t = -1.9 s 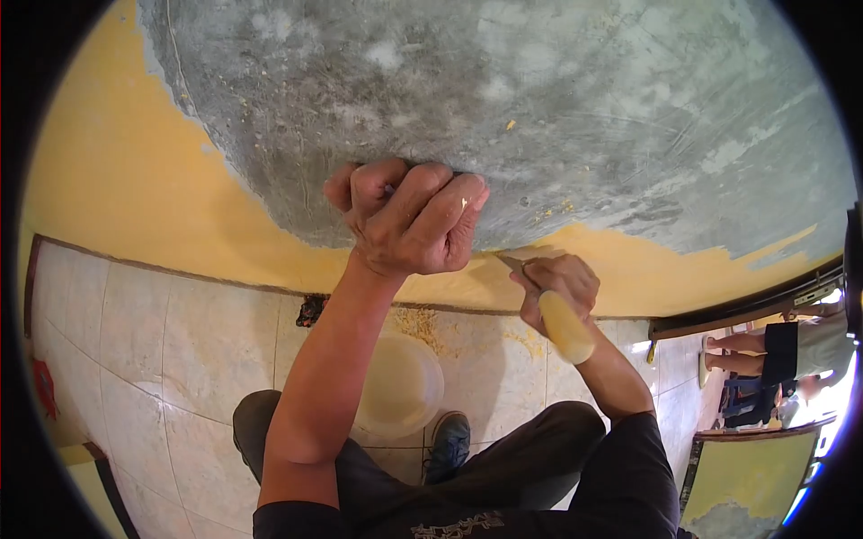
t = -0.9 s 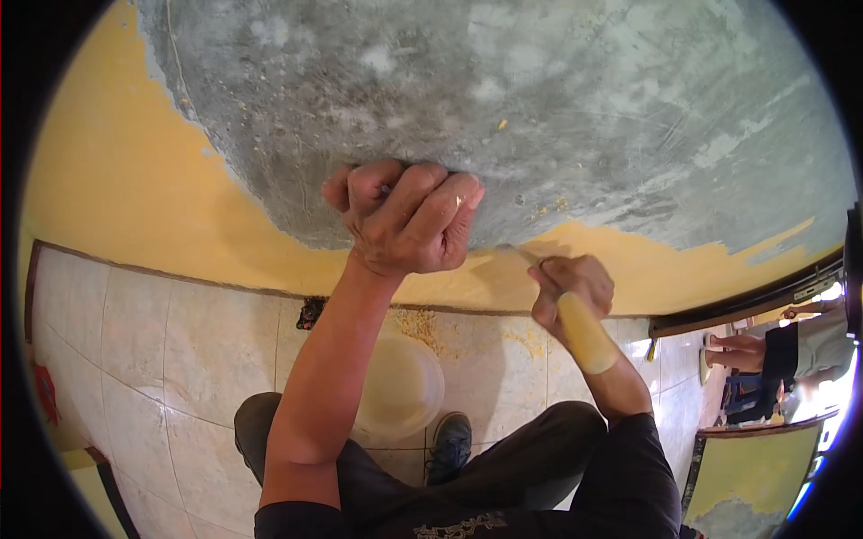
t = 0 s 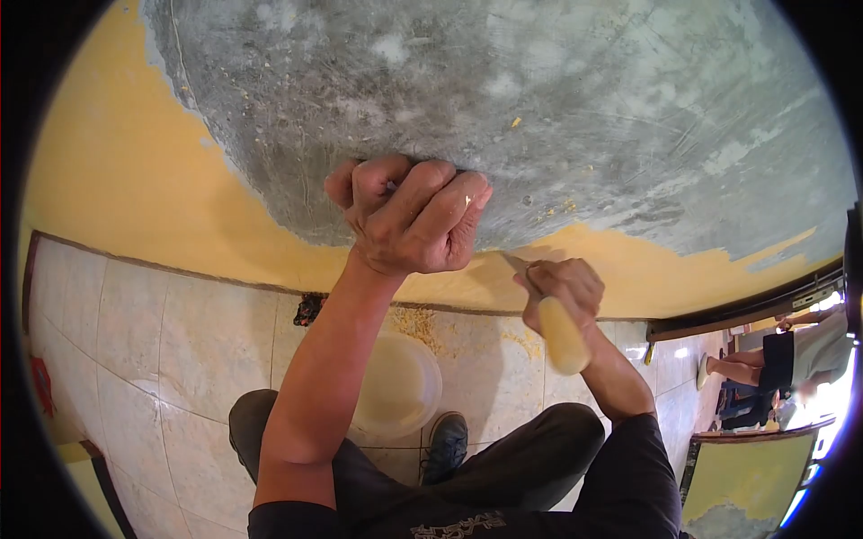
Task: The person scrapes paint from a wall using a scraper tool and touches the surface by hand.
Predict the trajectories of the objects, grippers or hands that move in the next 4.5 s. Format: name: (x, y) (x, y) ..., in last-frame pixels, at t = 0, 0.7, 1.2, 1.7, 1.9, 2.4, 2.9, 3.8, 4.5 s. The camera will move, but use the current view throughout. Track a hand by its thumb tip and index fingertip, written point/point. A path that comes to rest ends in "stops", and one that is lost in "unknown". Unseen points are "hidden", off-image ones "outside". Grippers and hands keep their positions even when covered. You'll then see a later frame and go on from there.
paint scraper with yellow handle: (552, 314) (553, 297) (563, 297) (557, 304) (549, 305) (553, 294) (543, 303) (526, 305) (555, 338)
left hand: (477, 182)/(476, 186) (472, 186)/(478, 191) (477, 187)/(475, 188) (476, 186)/(476, 190) (474, 186)/(476, 190) (467, 186)/(476, 192) (466, 187)/(475, 191) (475, 182)/(476, 188) (479, 263)/(520, 241)
right hand: (534, 266)/(544, 270) (523, 269)/(532, 273) (526, 271)/(541, 272) (524, 268)/(531, 271) (525, 266)/(536, 272) (521, 271)/(525, 274) (522, 268)/(528, 271) (506, 283)/(521, 274) (517, 328)/(527, 324)

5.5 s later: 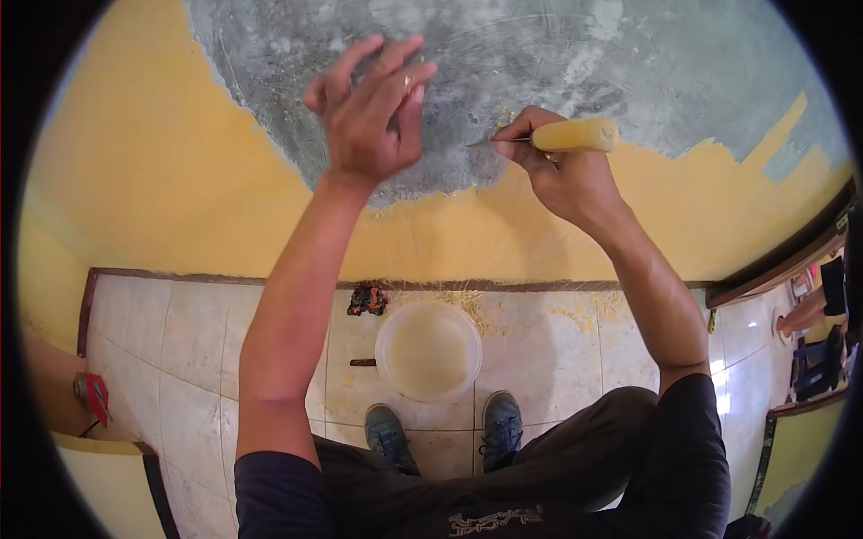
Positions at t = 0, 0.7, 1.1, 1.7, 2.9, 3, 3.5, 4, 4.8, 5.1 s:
paint scraper with yellow handle: (553, 137) (519, 201) (514, 203) (536, 203) (504, 212) (522, 209) (510, 209) (515, 215) (504, 207) (504, 214)
left hand: (419, 90)/(436, 74) (360, 78)/(359, 62) stops
right hand: (509, 151)/(509, 145) (491, 187)/(499, 189) (491, 198)/(498, 198) (490, 190)/(500, 193) (493, 195)/(492, 199) (484, 199)/(492, 200) (484, 198)/(494, 198) (491, 195)/(496, 202) (479, 202)/(485, 200) (479, 194)/(485, 195)

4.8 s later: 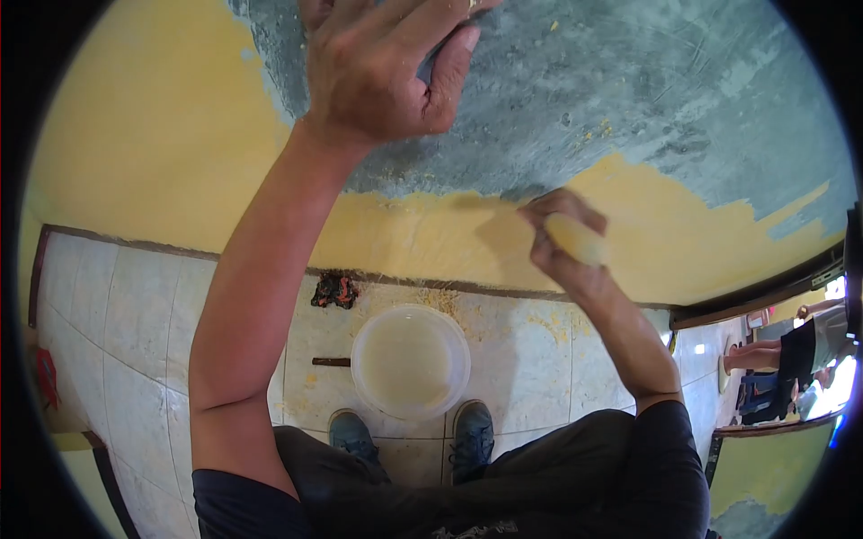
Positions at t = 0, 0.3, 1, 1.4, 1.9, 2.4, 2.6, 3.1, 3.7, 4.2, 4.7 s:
paint scraper with yellow handle: (561, 229) (560, 238) (568, 243) (556, 238) (533, 242) (548, 237) (555, 234) (541, 241) (539, 226) (540, 222) (510, 227)
left hand: (470, 21)/(468, 7) (468, 13)/(469, 0) (471, 15)/(474, 5) (468, 11)/outside (468, 14)/(471, 2) (468, 16)/(479, 6) (487, 34)/(495, 11) (507, 92)/(541, 13) (505, 89)/(537, 20) stops
right hand: (529, 215)/(541, 217) (530, 206)/(544, 211) (531, 206)/(543, 215) (531, 210)/(537, 216) (510, 223)/(525, 221) (524, 210)/(534, 217) (522, 207)/(532, 214) (509, 207)/(520, 213) (510, 201)/(515, 204) (495, 201)/(511, 206) (489, 212)/(500, 216)

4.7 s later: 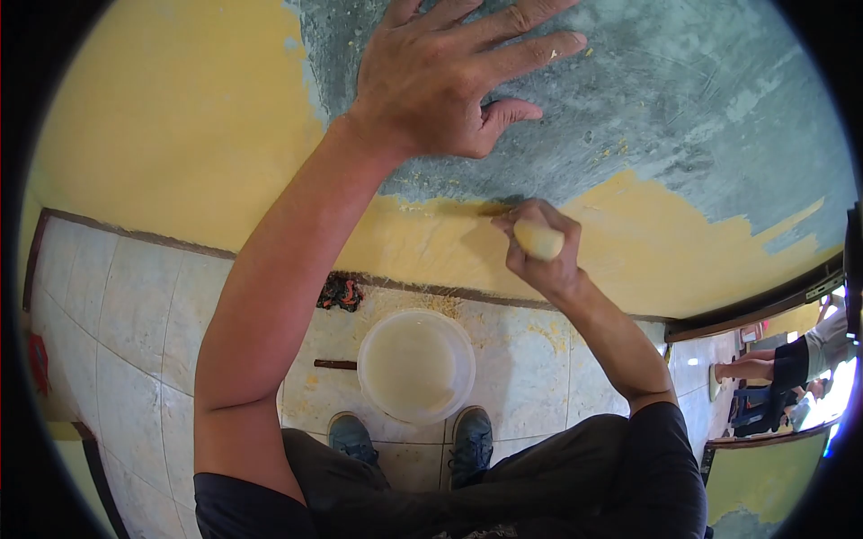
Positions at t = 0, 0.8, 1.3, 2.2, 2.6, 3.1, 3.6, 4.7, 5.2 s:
paint scraper with yellow handle: (529, 234) (501, 229) (624, 227) (619, 272) (666, 238) (619, 250) (612, 262) (592, 268) (585, 257)
right hand: (509, 220)/(520, 224) (481, 201)/(486, 202) (572, 215)/(573, 210) (584, 250)/(598, 241) (614, 202)/(635, 210) (582, 216)/(596, 225) (568, 219)/(590, 234) (560, 223)/(580, 238) (548, 229)/(570, 239)

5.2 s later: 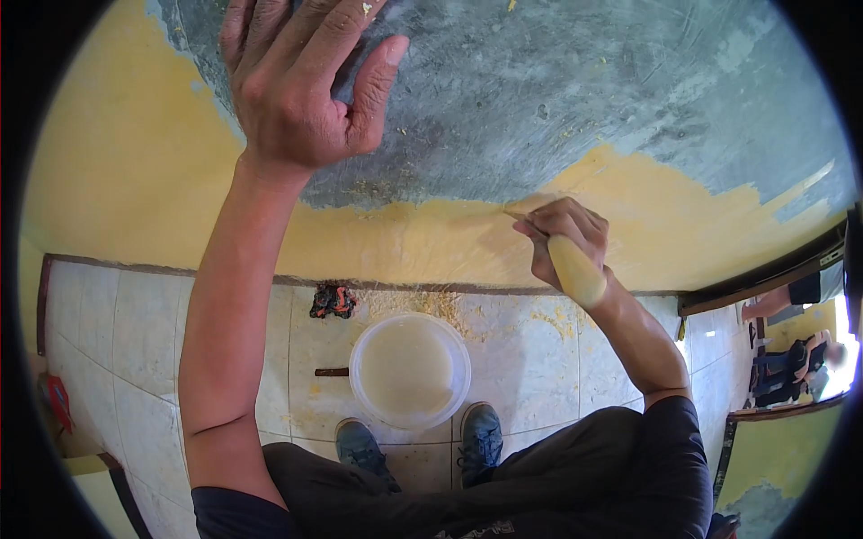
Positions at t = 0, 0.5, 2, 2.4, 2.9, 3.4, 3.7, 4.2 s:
paint scraper with yellow handle: (564, 252) (572, 253) (563, 249) (462, 290) (582, 267) (702, 198) (685, 213) (709, 214)
left hand: (388, 31)/outside (379, 29)/outside (382, 30)/outside (386, 44)/outside (509, 197)/(546, 154) outside outside outside
right hand: (519, 223)/(543, 232) (515, 219)/(545, 229) (513, 217)/(533, 231) (453, 290)/(457, 283) (553, 275)/(554, 269) (648, 152)/(676, 163) (629, 160)/(660, 176) (640, 161)/(670, 176)

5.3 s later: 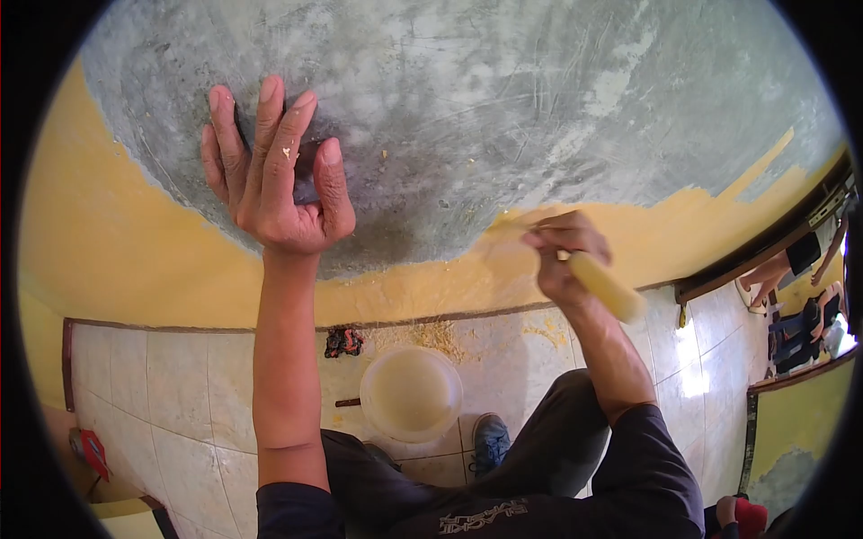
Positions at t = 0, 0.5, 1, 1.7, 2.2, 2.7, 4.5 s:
paint scraper with yellow handle: (581, 264) (599, 265) (598, 262) (570, 256) (573, 260) (569, 256) (616, 261)
right hand: (521, 229)/(547, 239) (529, 222)/(561, 227) (527, 226)/(558, 232) (505, 234)/(531, 238) (516, 221)/(544, 229) (509, 230)/(532, 235) (534, 224)/(554, 237)

